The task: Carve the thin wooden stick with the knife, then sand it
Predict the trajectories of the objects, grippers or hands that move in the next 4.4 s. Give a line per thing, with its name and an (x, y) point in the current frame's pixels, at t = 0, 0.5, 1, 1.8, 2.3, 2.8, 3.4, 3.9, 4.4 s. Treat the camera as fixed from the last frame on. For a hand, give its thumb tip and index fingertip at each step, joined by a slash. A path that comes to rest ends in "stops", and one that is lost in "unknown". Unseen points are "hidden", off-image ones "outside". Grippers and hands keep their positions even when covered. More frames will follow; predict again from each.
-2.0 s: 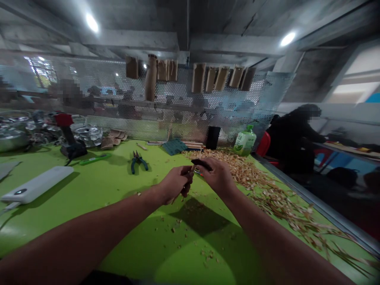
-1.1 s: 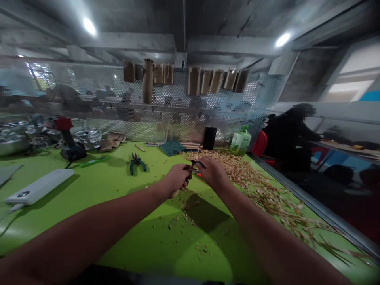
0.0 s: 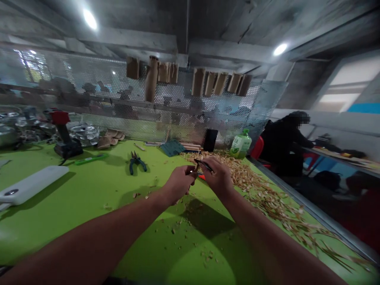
thin wooden stick: (192, 174) (189, 167) (191, 164) (190, 167) (190, 166) (189, 163) (188, 162) (189, 163) (190, 171)
left hand: (198, 174)/(198, 177) (195, 168)/(195, 172) (195, 164)/(193, 169) (195, 168)/(194, 173) (195, 167)/(195, 172) (193, 164)/(192, 169) (192, 162)/(191, 168) (193, 163)/(193, 169) (195, 170)/(193, 176)

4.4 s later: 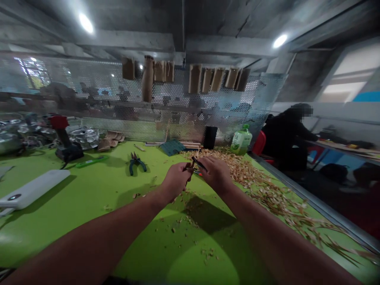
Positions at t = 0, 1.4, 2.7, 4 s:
thin wooden stick: (188, 169) (190, 166) (190, 171) (186, 179)
left hand: (193, 168)/(192, 174) (197, 166)/(198, 165) (199, 170)/(198, 169) (196, 170)/(193, 173)

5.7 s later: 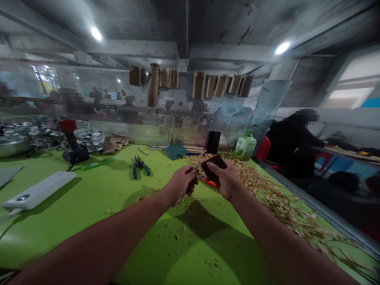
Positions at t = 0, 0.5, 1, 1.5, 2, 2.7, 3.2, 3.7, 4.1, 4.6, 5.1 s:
thin wooden stick: (192, 173) (196, 174) (197, 177) (193, 170) (192, 171) (192, 171) (185, 160) (165, 156) (151, 153) (187, 162) (183, 183)
dark brown sandpaper piece: (213, 166) (230, 160) (231, 159) (227, 160) (227, 160) (214, 165) (202, 193) (201, 198) stops
green-handled pliers: (140, 165) (140, 165) (140, 165) (140, 165) (140, 165) (140, 165) (140, 165) (141, 165) (156, 156) (205, 156) (202, 161)
left hand: (199, 170)/(198, 176) (203, 177)/(202, 182) (205, 177)/(204, 182) (198, 172)/(199, 176) (196, 174)/(198, 177) (196, 171)/(196, 177) (185, 164)/(183, 164) (145, 162)/(142, 159) (155, 159)/(152, 154) (190, 166)/(192, 161) (203, 170)/(197, 175)
right hand: (207, 163)/(211, 162) (222, 154)/(226, 156) (223, 153)/(227, 156) (219, 155)/(222, 158) (219, 155)/(222, 158) (208, 161)/(211, 162) (198, 188)/(203, 187) (204, 172)/(208, 176) (195, 176)/(196, 175) (197, 169)/(196, 174) (204, 165)/(204, 167)

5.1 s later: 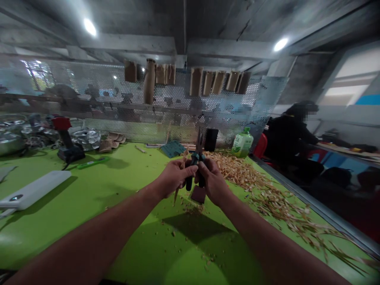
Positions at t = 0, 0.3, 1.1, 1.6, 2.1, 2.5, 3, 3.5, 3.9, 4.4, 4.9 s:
thin wooden stick: (179, 180) (180, 177) (187, 169) (183, 163) (180, 158) (178, 159) (163, 164) stops
green-handled pliers: (197, 159) (192, 160) (203, 162) (203, 161) (205, 164) (197, 171) stops
left hand: (199, 167)/(194, 172) (197, 165)/(192, 168) (199, 179)/(197, 168) (187, 180)/(196, 159) (187, 157)/(184, 163) (182, 159)/(182, 165) (182, 162)/(181, 165) stops
right hand: (200, 162)/(201, 165) (187, 184)/(189, 173) (195, 167)/(195, 170) (193, 168)/(198, 174) (199, 163)/(203, 173) (190, 175)/(191, 176) (188, 175)/(191, 181) stops

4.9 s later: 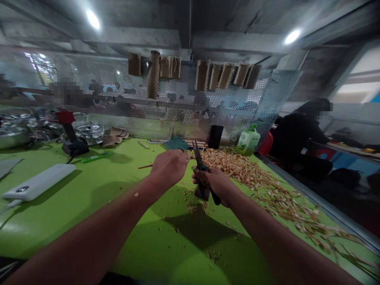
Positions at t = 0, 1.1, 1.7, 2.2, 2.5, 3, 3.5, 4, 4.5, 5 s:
thin wooden stick: (168, 162) (171, 161) (164, 149) (170, 151) (168, 154) (166, 156) (165, 157) (163, 155) (164, 156) (154, 151)
green-handled pliers: (201, 168) (199, 166) (196, 156) (199, 159) (199, 160) (196, 162) (197, 163) (196, 164) stops
left hand: (187, 159)/(186, 163) (211, 168)/(208, 174) (201, 158)/(199, 165) (205, 167)/(199, 174) (186, 153)/(183, 147) (186, 152)/(183, 154) (186, 153)/(183, 154) (185, 154)/(183, 155) (187, 155)/(184, 157) (176, 144)/(175, 145)
right hand: (192, 171)/(196, 178) (195, 177)/(199, 179) (194, 181)/(194, 171) (194, 174)/(198, 173) (196, 177)/(198, 173) (195, 182)/(196, 179) (195, 182)/(198, 180) (193, 184)/(193, 179) (193, 188)/(192, 169) (192, 189)/(191, 170)

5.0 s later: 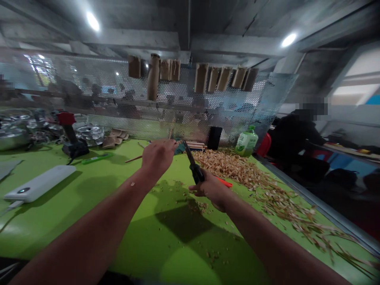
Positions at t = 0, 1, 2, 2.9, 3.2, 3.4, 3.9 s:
thin wooden stick: (154, 152) (157, 156) (157, 156) (158, 153) (164, 151) (168, 150) (172, 163)
left hand: (176, 145)/(175, 147) (177, 147)/(176, 149) (178, 147)/(177, 149) (178, 146)/(179, 147) (178, 146)/(180, 145) (178, 146)/(181, 148) (180, 143)/(182, 151)
right hand: (192, 190)/(191, 171) (191, 179)/(195, 178) (190, 174)/(194, 181) (187, 176)/(194, 181) (188, 177)/(194, 181) (191, 176)/(190, 183) (190, 174)/(193, 177)

